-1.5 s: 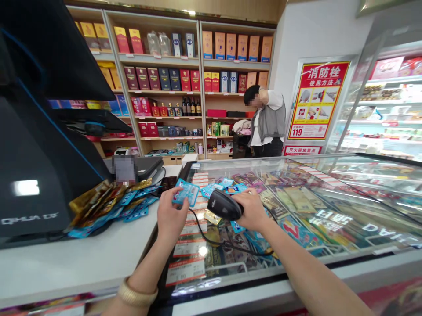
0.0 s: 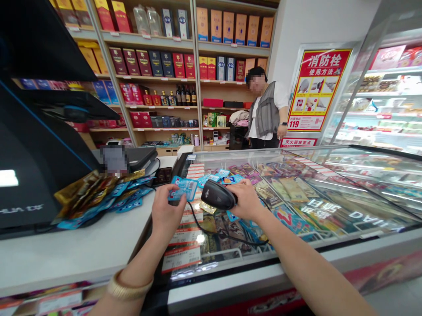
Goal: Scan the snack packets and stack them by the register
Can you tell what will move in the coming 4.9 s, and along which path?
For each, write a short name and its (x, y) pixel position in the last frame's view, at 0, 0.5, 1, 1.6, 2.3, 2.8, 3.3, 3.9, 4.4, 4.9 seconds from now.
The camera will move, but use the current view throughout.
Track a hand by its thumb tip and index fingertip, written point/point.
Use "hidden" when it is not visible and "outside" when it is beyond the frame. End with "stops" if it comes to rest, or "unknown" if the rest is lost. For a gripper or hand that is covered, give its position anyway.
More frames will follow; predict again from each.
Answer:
black handheld barcode scanner: (218, 195) (265, 164) (257, 169) (227, 189) (221, 196) (220, 196) (215, 202) (214, 200) (247, 168) (265, 164)
blue snack packet: (183, 189) (234, 183) (243, 184) stops
gold snack packet: hidden hidden hidden (73, 193) (53, 202) (38, 201) (174, 190) (175, 192) (190, 182) (240, 186)
left hand: (182, 194)/(178, 190) (232, 188)/(231, 179) (233, 197)/(234, 184) (57, 222)/(48, 215) (30, 223)/(28, 224) (34, 223)/(16, 234) (161, 207)/(157, 210) (162, 208)/(158, 212) (179, 192)/(174, 195) (242, 181)/(235, 184)
right hand: (228, 204)/(223, 196) (264, 174)/(267, 172) (258, 178)/(261, 175) (232, 198)/(230, 191) (229, 204)/(224, 198) (229, 204)/(224, 199) (223, 210)/(219, 203) (223, 210)/(220, 204) (247, 181)/(250, 178) (265, 174)/(269, 172)

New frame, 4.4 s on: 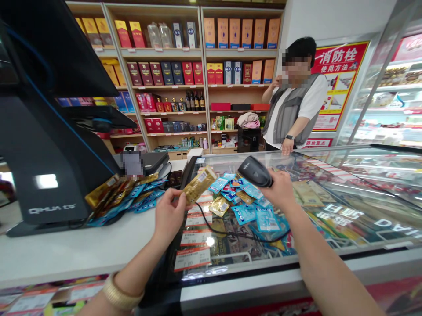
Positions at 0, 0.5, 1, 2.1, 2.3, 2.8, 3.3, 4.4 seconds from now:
black handheld barcode scanner: (255, 171) (274, 166) (269, 167) (245, 180) (244, 181) (227, 210) (221, 215) (279, 171)
gold snack packet: (199, 184) (248, 189) (246, 197) (246, 197) (246, 197) hidden hidden hidden
gold snack packet with printed front: hidden hidden hidden (138, 191) (142, 192) (179, 203) (181, 204) (238, 194)
left hand: (190, 194)/(185, 197) (250, 184)/(243, 187) (207, 191)/(206, 186) (129, 184)/(131, 184) (151, 184)/(149, 183) (188, 188)/(184, 188) (188, 187)/(186, 188) (228, 179)/(226, 173)
right hand: (255, 184)/(258, 181) (274, 177)/(279, 174) (268, 178)/(274, 175) (246, 190)/(248, 184) (245, 192)/(246, 185) (236, 217)/(232, 211) (231, 221)/(229, 217) (276, 179)/(283, 178)

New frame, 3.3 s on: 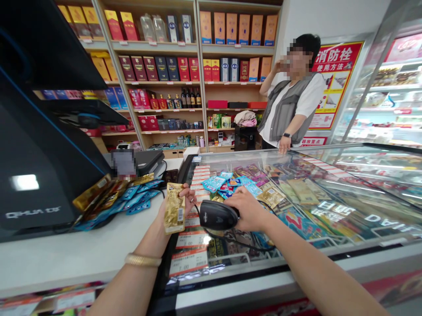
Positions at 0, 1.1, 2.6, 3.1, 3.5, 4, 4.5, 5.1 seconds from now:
black handheld barcode scanner: (218, 215) (277, 170) (253, 177) (247, 179) (227, 203) (222, 207) (256, 172) (278, 168)
gold snack packet with printed front: (175, 208) (235, 194) (229, 203) stops
blue and red snack packet: hidden hidden (144, 190) (175, 190) (182, 193) (186, 193) (200, 190) (237, 188)
left hand: (184, 187)/(182, 188) (226, 178)/(224, 172) (129, 190)/(131, 190) (185, 189)/(182, 184) (189, 191)/(190, 186) (194, 190)/(194, 187) (193, 185)/(194, 183) (229, 180)/(229, 177)
right hand: (229, 222)/(226, 217) (274, 177)/(281, 176) (259, 187)/(259, 180) (251, 189)/(250, 184) (235, 212)/(231, 207) (229, 217)/(228, 212) (255, 185)/(256, 182) (275, 176)/(282, 176)

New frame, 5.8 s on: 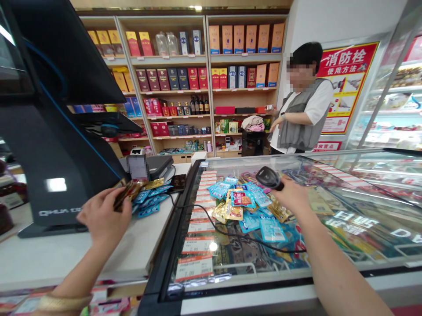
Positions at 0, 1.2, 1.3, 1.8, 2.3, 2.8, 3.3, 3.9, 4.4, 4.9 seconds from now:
black handheld barcode scanner: (269, 178) (260, 182) (258, 181) (240, 194) (237, 196) (258, 177) (282, 174) (274, 177) (262, 182) (259, 183)
gold snack packet: (123, 195) (146, 189) (147, 188) (200, 189) (202, 192) (215, 199) (247, 198) (248, 203) stops
right hand: (271, 189)/(276, 184) (264, 192)/(266, 187) (263, 192)/(264, 186) (244, 206)/(243, 201) (240, 208)/(239, 202) (258, 190)/(261, 186) (281, 183)/(287, 182) (271, 185)/(277, 183) (264, 191)/(269, 188) (261, 192)/(264, 187)

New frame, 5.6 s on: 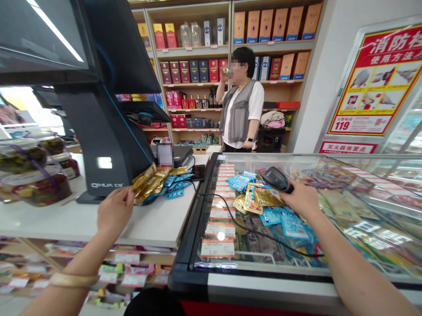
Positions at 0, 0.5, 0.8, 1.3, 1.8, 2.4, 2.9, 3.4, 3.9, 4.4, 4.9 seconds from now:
black handheld barcode scanner: (278, 180) (277, 180) (276, 180) (271, 181) (256, 192) (273, 177) (306, 171) (298, 173) (280, 178) (280, 178) (273, 180)
gold snack packet: (143, 182) (139, 178) (134, 174) (206, 176) (222, 185) (231, 190) (274, 193) (285, 246) stops
gold snack packet with printed front: hidden (149, 227) (149, 227) (149, 227) (149, 227) (149, 227) (149, 227) (149, 227) (151, 230) (131, 222) (207, 175)
left hand: (131, 191)/(135, 194) (126, 192)/(131, 193) (123, 190)/(129, 192) (190, 187)/(193, 189) (212, 194)/(214, 196) (219, 193)/(219, 198) (265, 190)/(264, 191) (207, 212)/(204, 193) (148, 248)/(149, 223) (118, 231)/(121, 226) (212, 183)/(213, 175)
right hand: (280, 190)/(283, 184) (280, 191)/(282, 182) (279, 190)/(282, 184) (271, 193)/(270, 189) (258, 204)/(256, 196) (276, 190)/(274, 184) (303, 181)/(311, 180) (295, 184)/(301, 183) (283, 189)/(287, 184) (282, 188)/(285, 183) (272, 192)/(274, 189)

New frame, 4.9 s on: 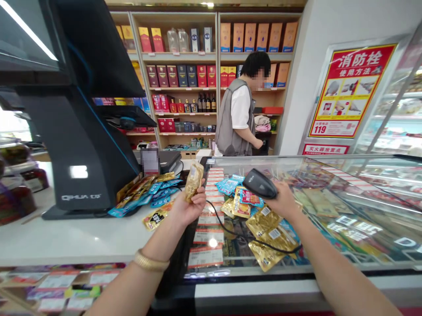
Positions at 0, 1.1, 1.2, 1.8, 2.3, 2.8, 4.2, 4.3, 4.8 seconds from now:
black handheld barcode scanner: (260, 183) (251, 191) (252, 191) (288, 171) (286, 173) (279, 174) (252, 191) stops
gold snack packet with printed front: (193, 182) (218, 188) (218, 187) (243, 191) (233, 203) stops
gold snack packet with printed front: (158, 216) (158, 216) (158, 216) (158, 216) (158, 216) (169, 212) (222, 186) stops
left hand: (199, 190)/(201, 181) (222, 197)/(225, 189) (221, 196)/(225, 188) (236, 192)/(239, 186) (227, 201)/(226, 186) (166, 224)/(162, 216) (216, 186)/(222, 186) stops
right hand: (259, 195)/(261, 192) (252, 203)/(253, 198) (253, 203)/(254, 198) (287, 181)/(291, 179) (286, 183)/(290, 181) (279, 185)/(283, 181) (252, 203)/(254, 196) stops

